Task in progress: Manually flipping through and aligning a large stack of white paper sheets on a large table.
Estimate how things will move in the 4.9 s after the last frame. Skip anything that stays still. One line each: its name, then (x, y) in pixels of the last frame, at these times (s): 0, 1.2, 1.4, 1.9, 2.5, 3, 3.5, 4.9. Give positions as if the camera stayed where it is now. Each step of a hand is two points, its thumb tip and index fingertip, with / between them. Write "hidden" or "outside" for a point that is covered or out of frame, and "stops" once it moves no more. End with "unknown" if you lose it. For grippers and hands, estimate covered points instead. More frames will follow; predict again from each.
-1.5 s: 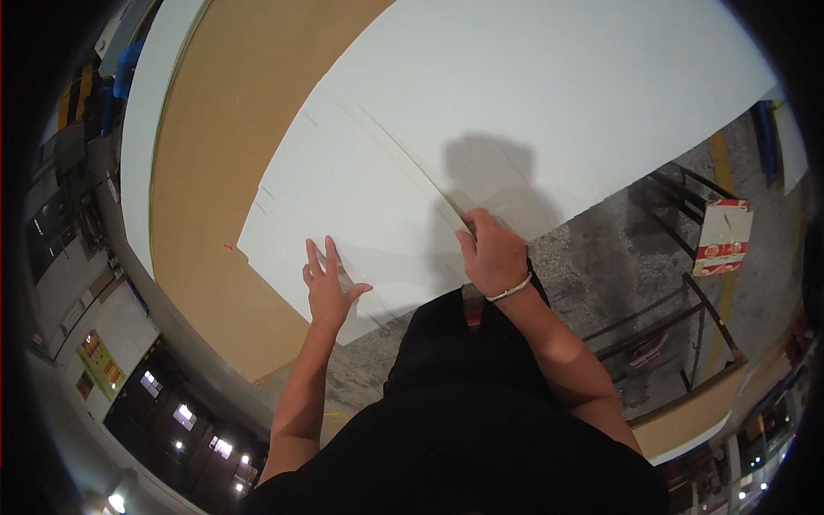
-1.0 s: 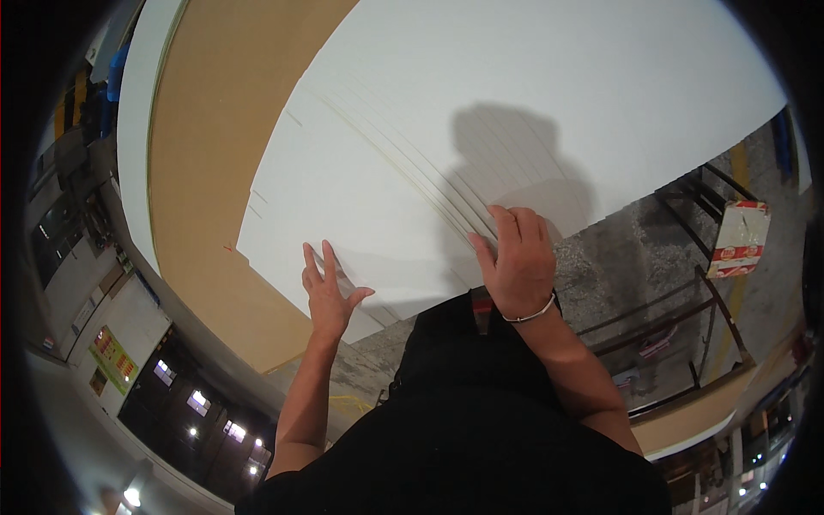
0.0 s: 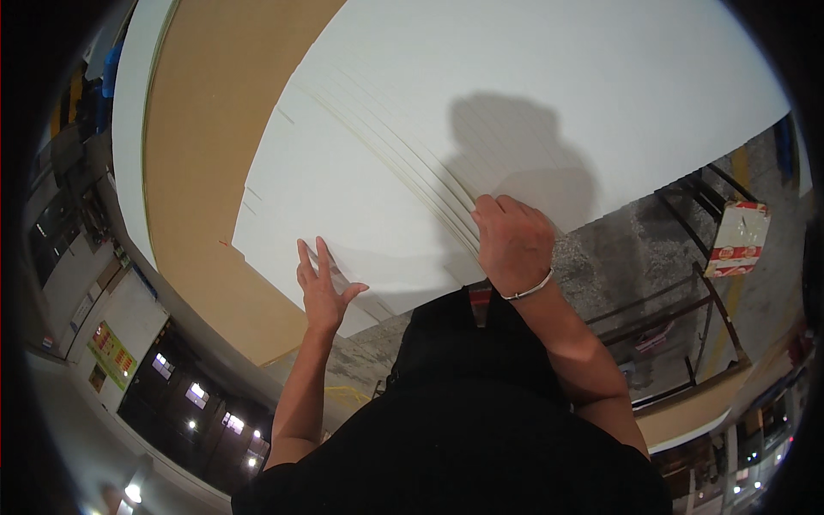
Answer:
fanned stack of large white paper sheets: (502, 118) (481, 132) (477, 131) (480, 128) (475, 132) (480, 131) (479, 131) (475, 139)
right hand: (479, 217)/(488, 219) (453, 239)/(460, 227) (456, 226)/(464, 225) (457, 216)/(468, 220) (447, 232)/(460, 214) (449, 231)/(466, 231) (453, 225)/(463, 226) (451, 225)/(461, 229)

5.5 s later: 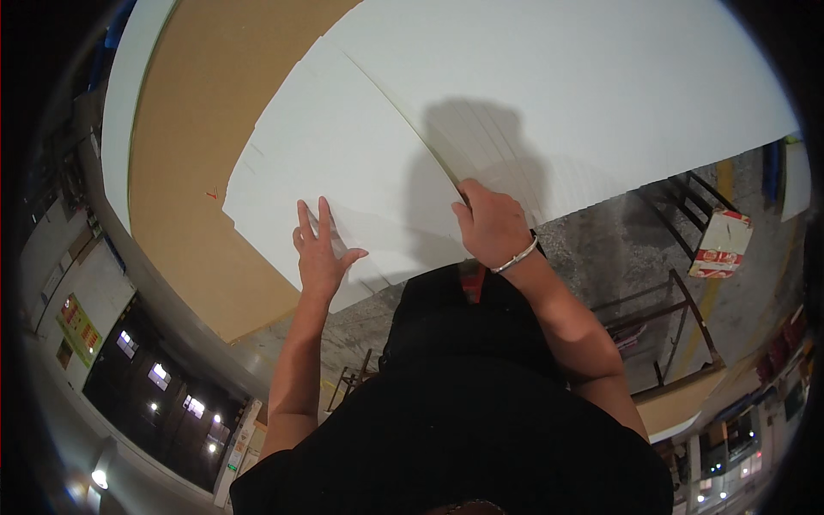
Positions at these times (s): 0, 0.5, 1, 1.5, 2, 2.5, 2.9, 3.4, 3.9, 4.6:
fanned stack of large white paper sheets: (502, 111) (505, 111) (503, 112) (514, 100) (530, 91) (524, 99) (519, 99) (509, 109) (494, 109) (506, 96)
right hand: (458, 207)/(468, 201) (461, 197)/(476, 204) (484, 188)/(493, 182) (481, 191)/(495, 172) (482, 198)/(490, 170) (489, 179)/(501, 181) (507, 193)/(518, 193) (517, 212)/(502, 196) (503, 205)/(491, 186) (567, 198)/(552, 181)

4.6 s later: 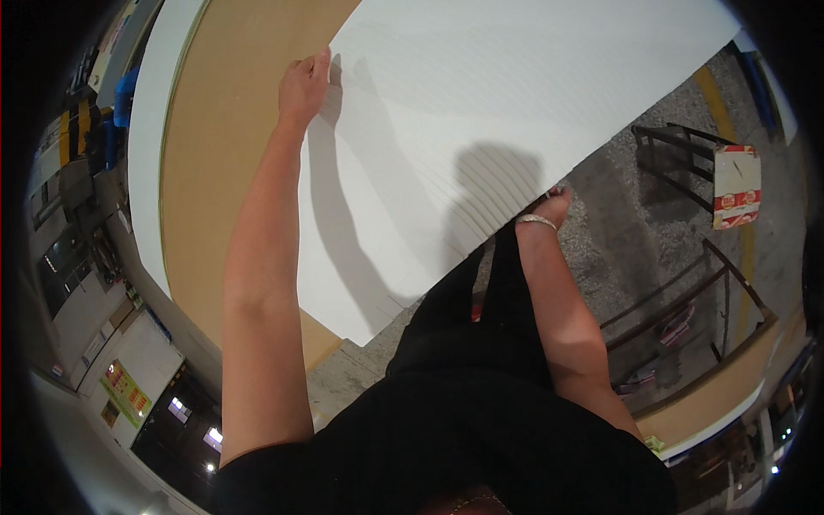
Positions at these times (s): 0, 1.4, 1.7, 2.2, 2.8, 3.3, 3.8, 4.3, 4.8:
fanned stack of large white paper sheets: (470, 103) (457, 115) (450, 115) (450, 115) (444, 121) (445, 95) (440, 88) (389, 154) (495, 66)
left hand: (330, 54)/(323, 62) (278, 127)/(282, 134) (289, 124)/(292, 131) (296, 124)/(288, 124) (331, 204)/(280, 180) (371, 273)/(317, 254) (370, 275)/(315, 256) (345, 252)/(303, 239) (346, 79)/(315, 64)
right hand: (563, 183)/(543, 171) (489, 216)/(475, 210) (482, 209)/(465, 195) (481, 208)/(465, 196) (475, 242)/(473, 226) (467, 209)/(470, 195) (464, 205)/(475, 202) (482, 179)/(493, 176) (590, 182)/(576, 181)

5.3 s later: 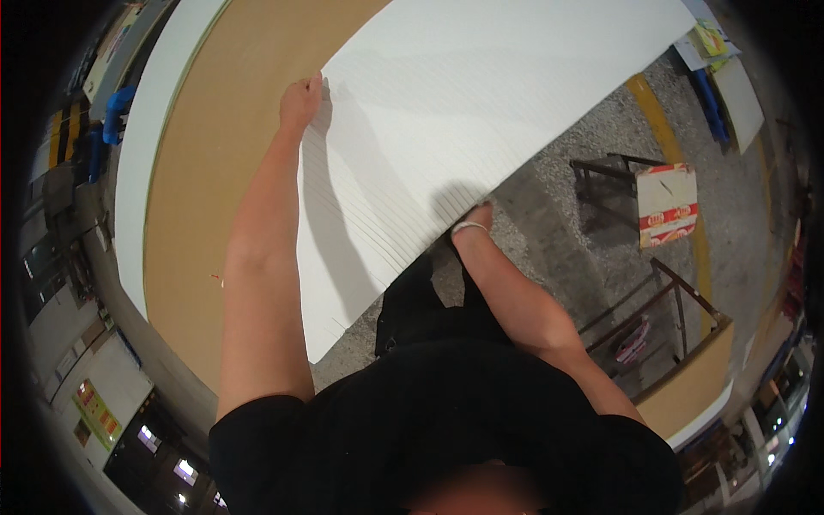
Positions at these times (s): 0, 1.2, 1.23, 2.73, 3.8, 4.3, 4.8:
fanned stack of large white paper sheets: (438, 109) (471, 83) (467, 85) (549, 29) (555, 24) (561, 18) (407, 128)
left hand: (318, 75)/(312, 89) (354, 30)/(346, 52) (350, 33)/(343, 55) outside outside outside (390, 182)/(366, 199)
right hand: (483, 194)/(463, 183) (555, 147)/(532, 135) (555, 147)/(532, 135) (653, 77)/(629, 68) (639, 64)/(622, 63) (658, 62)/(644, 57) (692, 160)/(692, 165)

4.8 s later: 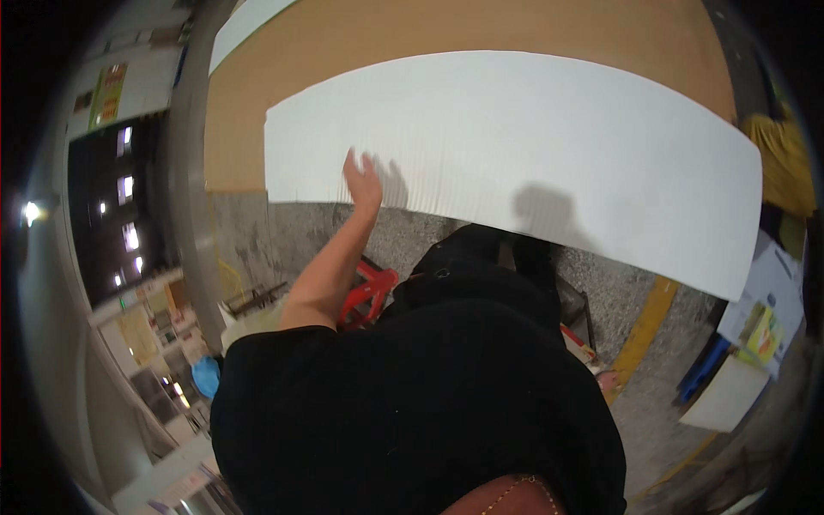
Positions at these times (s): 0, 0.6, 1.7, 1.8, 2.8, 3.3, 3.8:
fanned stack of large white paper sheets: (496, 135) (496, 135) (488, 139) (489, 139) (498, 140) (540, 142) (540, 142)
left hand: (372, 156)/(359, 151) (372, 211)/(375, 220) (354, 188)/(334, 172) (353, 189)/(333, 172) (353, 183)/(332, 168) (362, 136)/(344, 121) (601, 146)/(614, 114)
right hand: (619, 370)/(618, 374) (604, 222)/(601, 211) (486, 183)/(495, 186) (485, 183)/(494, 187) (482, 179)/(492, 181) (531, 239)/(537, 241) (595, 363)/(595, 365)

